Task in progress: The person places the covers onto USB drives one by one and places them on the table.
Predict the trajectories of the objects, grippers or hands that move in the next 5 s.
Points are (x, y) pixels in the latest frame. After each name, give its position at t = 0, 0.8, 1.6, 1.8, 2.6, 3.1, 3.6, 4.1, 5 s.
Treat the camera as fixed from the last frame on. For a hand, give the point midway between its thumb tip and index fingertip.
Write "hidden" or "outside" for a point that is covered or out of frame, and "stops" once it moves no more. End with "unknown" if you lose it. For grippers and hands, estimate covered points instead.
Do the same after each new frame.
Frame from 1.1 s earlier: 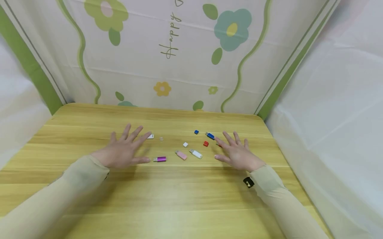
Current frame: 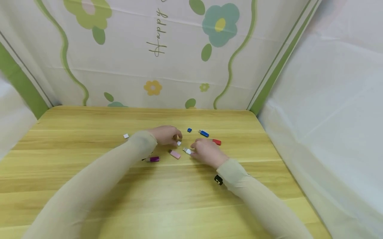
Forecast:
small white USB drive: (189, 152) (191, 154) (199, 157) (195, 165) (172, 181) (163, 183) (159, 184) stops
white USB cap: (179, 143) (180, 143) (171, 152) (161, 162) (141, 183) (143, 186) (145, 186) (147, 186) (152, 183)
left hand: (179, 144) (180, 146) (170, 158) (155, 165) (137, 186) (139, 189) (142, 189) (144, 188) (151, 185)
right hand: (191, 153) (193, 158) (200, 162) (196, 169) (174, 186) (166, 188) (162, 188) stops

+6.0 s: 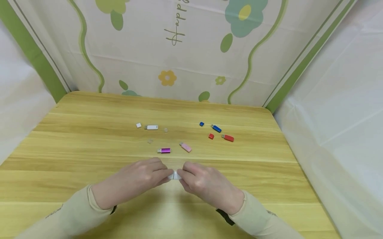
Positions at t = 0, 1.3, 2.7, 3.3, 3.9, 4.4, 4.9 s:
small white USB drive: (178, 175) (183, 125) (185, 121) stops
white USB cap: (171, 176) (179, 125) (182, 120) (182, 122) (178, 122) stops
left hand: (170, 177) (177, 128) (178, 123) (177, 122) (168, 120) (143, 122) (135, 127)
right hand: (179, 177) (184, 127) (185, 121) (186, 123) (185, 118) (174, 120) (159, 127)

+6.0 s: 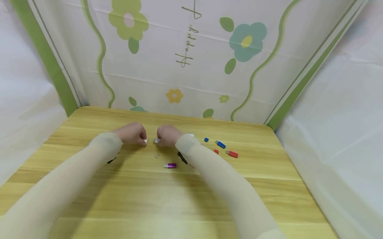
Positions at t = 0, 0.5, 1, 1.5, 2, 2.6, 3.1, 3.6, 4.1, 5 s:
wide white USB drive: (158, 141) (171, 145) (189, 169) (203, 183) (204, 194) (201, 200) (199, 200) (197, 199) (194, 199) (191, 197)
white USB cap: (145, 141) (154, 148) (167, 165) (180, 185) (185, 194) (188, 197) (189, 198) (190, 199) (188, 198) (185, 197)
left hand: (144, 144) (152, 152) (166, 170) (181, 188) (185, 197) (188, 200) (189, 201) (190, 202) (188, 201) (186, 200)
right hand: (158, 143) (173, 150) (189, 170) (203, 187) (204, 197) (200, 203) (198, 203) (197, 202) (194, 201) (192, 200)

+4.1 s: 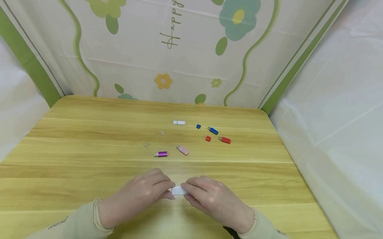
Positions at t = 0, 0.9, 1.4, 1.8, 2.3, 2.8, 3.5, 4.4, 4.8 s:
wide white USB drive: (182, 191) (179, 189) (182, 163) (183, 141) (181, 128) (180, 128) stops
white USB cap: (174, 191) (173, 189) (176, 163) (178, 141) (177, 128) stops
left hand: (173, 194) (173, 192) (174, 167) (177, 146) (176, 132) (175, 130) stops
right hand: (181, 194) (180, 192) (182, 166) (184, 144) (182, 130) (179, 129) stops

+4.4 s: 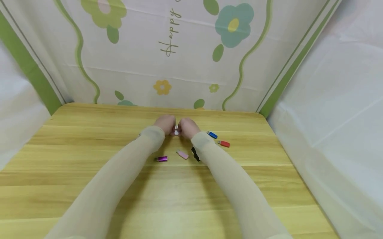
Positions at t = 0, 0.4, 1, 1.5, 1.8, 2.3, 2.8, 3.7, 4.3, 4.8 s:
pink USB drive: (183, 155) (183, 155) (183, 155) (183, 155) (183, 155) (183, 155) (183, 155) (182, 155) (184, 156) (192, 157)
left hand: (172, 134) (172, 136) (170, 135) (157, 134) (145, 144) (140, 152) (144, 155) (142, 156) (141, 157) (140, 158)
right hand: (178, 133) (178, 134) (180, 135) (193, 133) (200, 140) (197, 154) (183, 156) (180, 156) (183, 157) (191, 161)

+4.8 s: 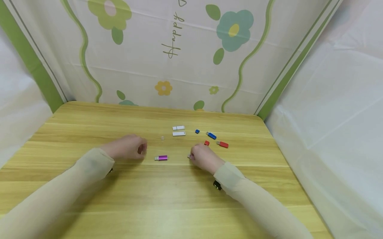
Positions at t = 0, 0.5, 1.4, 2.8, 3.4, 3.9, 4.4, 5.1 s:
pink USB drive: (191, 157) (193, 165) (181, 179) (177, 177) (176, 175) (178, 166) (182, 144) (180, 139)
clear USB cap: (144, 154) (154, 161) (169, 176) (172, 177) (171, 176) (173, 167) (179, 144) (178, 139)
left hand: (141, 156) (154, 164) (167, 179) (170, 181) (171, 180) (175, 171) (179, 148) (177, 140)
right hand: (191, 160) (192, 170) (179, 183) (175, 181) (175, 179) (175, 170) (182, 147) (180, 141)

